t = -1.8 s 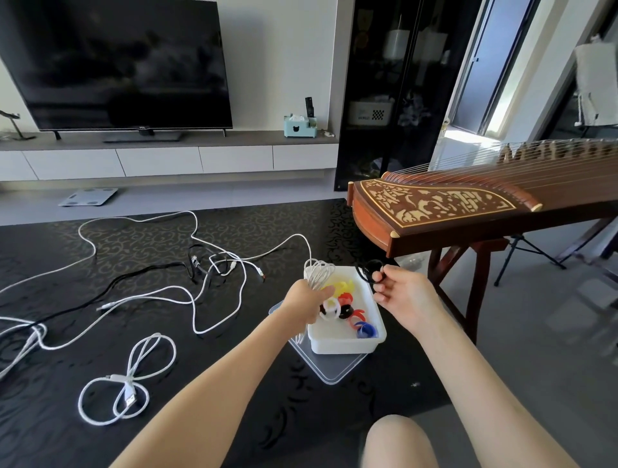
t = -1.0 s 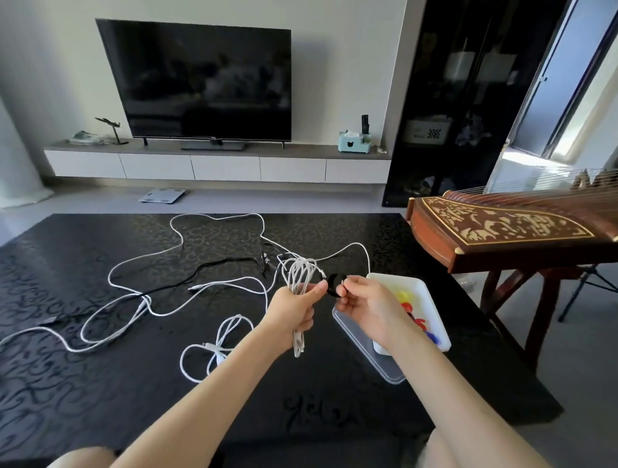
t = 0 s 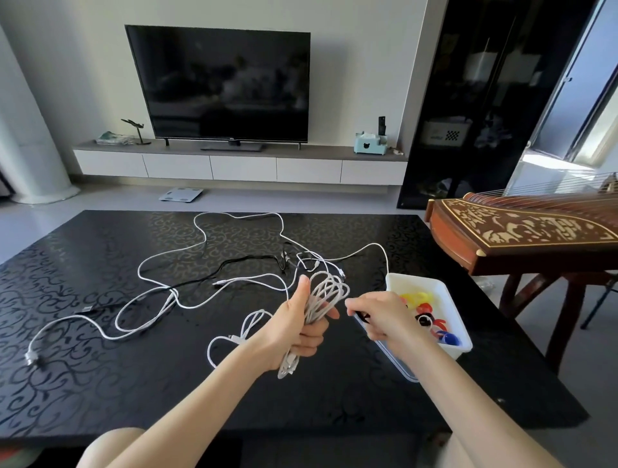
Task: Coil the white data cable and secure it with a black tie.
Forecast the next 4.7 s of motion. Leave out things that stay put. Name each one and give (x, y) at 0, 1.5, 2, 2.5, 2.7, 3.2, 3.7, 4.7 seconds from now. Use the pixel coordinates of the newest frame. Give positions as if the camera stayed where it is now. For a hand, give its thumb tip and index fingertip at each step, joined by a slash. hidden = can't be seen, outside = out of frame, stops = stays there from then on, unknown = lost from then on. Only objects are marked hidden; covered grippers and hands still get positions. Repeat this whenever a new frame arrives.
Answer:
thin white data cable: (313, 314) (329, 310) (340, 312) (334, 320) (341, 323) (334, 347) (346, 348) (363, 346)
black hook-and-loop tie: (359, 315) (350, 290) (353, 295) (350, 304) (356, 302) (366, 318) stops
left hand: (308, 273)/(334, 317) (345, 283)/(360, 284) (349, 292)/(365, 296) (348, 294)/(346, 322) (346, 299)/(338, 332) (360, 338)/(346, 353) (360, 323)/(351, 344) (370, 337)/(349, 353)
right hand: (348, 308)/(354, 313) (358, 274)/(352, 270) (357, 271)/(343, 265) (347, 287)/(338, 285) (354, 278)/(348, 277) (367, 283)/(360, 283) (377, 285)/(373, 280) (371, 278)/(372, 296)

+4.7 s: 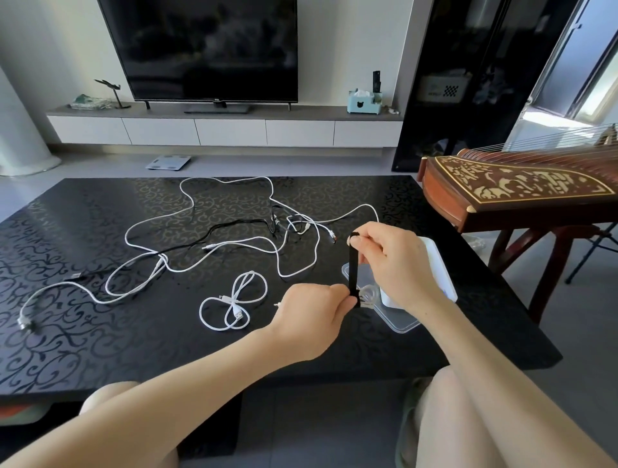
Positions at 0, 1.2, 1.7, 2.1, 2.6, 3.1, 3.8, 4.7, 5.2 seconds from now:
thin white data cable: (348, 298) (332, 263) (352, 300) (317, 319) (324, 283) (312, 281) (204, 275) (316, 264) (323, 272)
black hook-and-loop tie: (353, 271) (343, 260) (358, 291) (350, 299) (358, 301) (316, 298) (196, 296) (311, 282) (320, 297)
black hook-and-loop tie: hidden (391, 269) (391, 269) (391, 269) (391, 269) (391, 269) (391, 269) (408, 268) (363, 259)
left hand: (354, 289)/(334, 306) (339, 244)/(332, 268) (359, 284)/(344, 313) (346, 294)/(335, 312) (320, 284)/(329, 318) (300, 261)/(325, 271) (209, 252)/(216, 254) (329, 258)/(324, 254) (353, 262)/(348, 262)
right hand: (355, 231)/(356, 250) (352, 262)/(336, 305) (344, 276)/(356, 295) (346, 286)/(371, 309) (343, 305)/(370, 319) (309, 291)/(307, 301) (276, 298)/(271, 298) (410, 253)/(414, 264) (367, 264)/(362, 262)

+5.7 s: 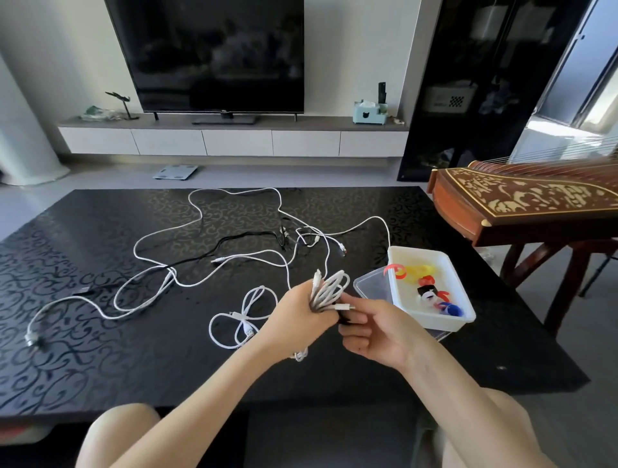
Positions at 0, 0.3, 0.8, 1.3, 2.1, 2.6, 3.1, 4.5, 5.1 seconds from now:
thin white data cable: (320, 307) (287, 302) (284, 287) (286, 293) (311, 325) (319, 316) (320, 297) (335, 304) (334, 307)
black hook-and-loop tie: (312, 325) (296, 331) (287, 320) (285, 324) (293, 351) (295, 341) (297, 323) hidden hidden
black hook-and-loop tie: (343, 314) (321, 302) (327, 318) (330, 287) (337, 273) (325, 281) (322, 262) (357, 289) (353, 289)
left hand: (328, 311)/(329, 308) (306, 291)/(295, 287) (301, 280)/(299, 275) (309, 284)/(306, 277) (329, 297)/(344, 323) (333, 291)/(348, 311) (329, 274)/(341, 283) (348, 275)/(359, 279) (347, 277)/(355, 283)
right hand: (336, 298)/(345, 309) (339, 286)/(346, 303) (346, 335)/(322, 324) (343, 290)/(337, 315) (336, 276)/(331, 289) (336, 292)/(335, 307) (343, 289)/(331, 296) (355, 257)/(347, 262) (353, 258)/(347, 264)

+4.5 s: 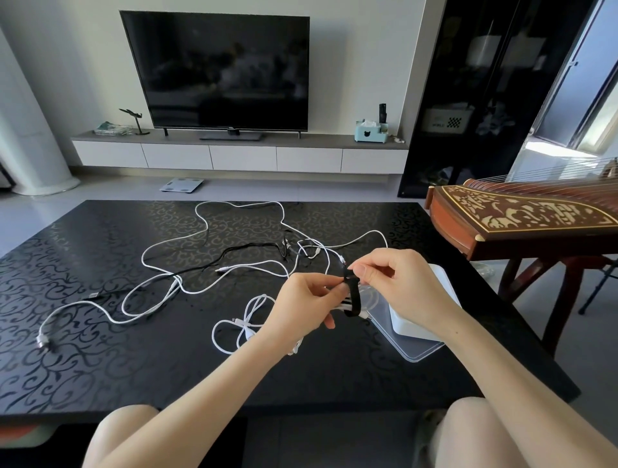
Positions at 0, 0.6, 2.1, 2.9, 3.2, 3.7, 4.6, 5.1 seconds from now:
thin white data cable: (333, 308) (331, 310) (352, 319) (362, 312) (367, 320) (364, 315) (360, 304) (353, 286)
black hook-and-loop tie: hidden hidden (321, 338) (346, 333) (355, 342) (350, 334) (342, 320) (328, 306)
black hook-and-loop tie: (353, 293) (350, 294) (374, 293) (380, 276) (384, 280) (393, 286) (383, 294) (373, 289)
left hand: (345, 282)/(355, 284) (344, 283)/(351, 288) (370, 295)/(370, 324) (372, 285)/(382, 303) (386, 294)/(391, 305) (388, 288)/(393, 313) (368, 271)/(369, 291) (360, 264)/(360, 288)
right hand: (352, 264)/(344, 269) (350, 265)/(345, 271) (381, 246)/(382, 248) (385, 262)/(377, 262) (390, 254)/(387, 261) (389, 251)/(389, 274) (397, 296)/(376, 288) (393, 275)/(369, 289)

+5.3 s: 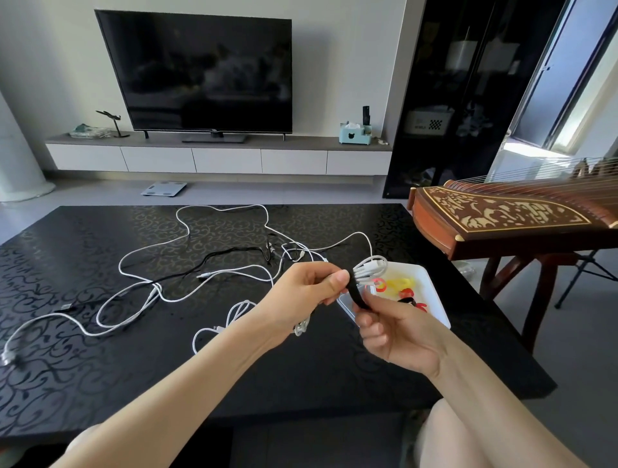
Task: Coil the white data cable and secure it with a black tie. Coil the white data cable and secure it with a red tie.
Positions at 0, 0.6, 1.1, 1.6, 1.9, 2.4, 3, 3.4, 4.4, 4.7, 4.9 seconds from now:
thin white data cable: (338, 290) (333, 347) (328, 338) (361, 299) (330, 299) (346, 327) stops
black hook-and-loop tie: (308, 317) (309, 329) (309, 338) (359, 293) (342, 302) (342, 307) stops
black hook-and-loop tie: (355, 291) (353, 334) (353, 335) (356, 332) (358, 331) stops
thick white data cable: (225, 325) (225, 325) (225, 325) (225, 325) (225, 325) (211, 329) (207, 320) (237, 282) (266, 230) (301, 229) (316, 234)
left hand: (346, 270)/(347, 293) (351, 325)/(336, 346) (324, 314)/(337, 352) (248, 320)/(258, 322) (213, 329)/(221, 324) (236, 356)/(221, 340) (259, 338)/(249, 309) (222, 306)/(212, 320) (237, 262)/(225, 289) (223, 298)/(208, 317) (232, 319)/(227, 327)
right hand: (357, 291)/(348, 307) (342, 306)/(343, 299) (345, 343)/(343, 331) (362, 310)/(370, 307) (322, 312)/(327, 310) (229, 353)/(238, 346) (288, 264)/(273, 271) (430, 168)/(406, 170) (306, 228)/(296, 238) (358, 215)/(348, 222) (367, 221)/(358, 225)

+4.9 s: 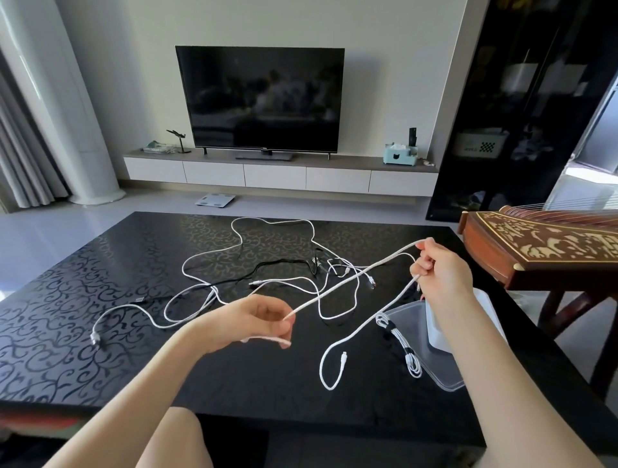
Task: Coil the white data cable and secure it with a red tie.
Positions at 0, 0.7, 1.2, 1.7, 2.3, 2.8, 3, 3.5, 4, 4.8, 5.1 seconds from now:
thick white data cable: (401, 252) (354, 334) (401, 310) (375, 331) (375, 339) (338, 301) (308, 306) (336, 271) (340, 255) (317, 277) (316, 258)
left hand: (295, 325)/(290, 331) (299, 286)/(300, 254) (305, 265)/(330, 253) (312, 255)/(328, 252) (311, 242)/(318, 255) (275, 195)/(276, 188) (293, 212)/(302, 220) (325, 241)/(330, 260) (339, 256)/(342, 284) (315, 220)/(324, 233) (280, 191)/(293, 201)
right hand: (425, 243)/(415, 246) (333, 273)/(328, 280) (371, 228)/(372, 247) (347, 273)/(337, 289) (329, 279)/(329, 305) (347, 306)/(340, 312) (333, 287)/(327, 288) (338, 230)/(358, 240) (346, 231)/(358, 240) (346, 242)/(335, 251) (312, 304)/(300, 317)

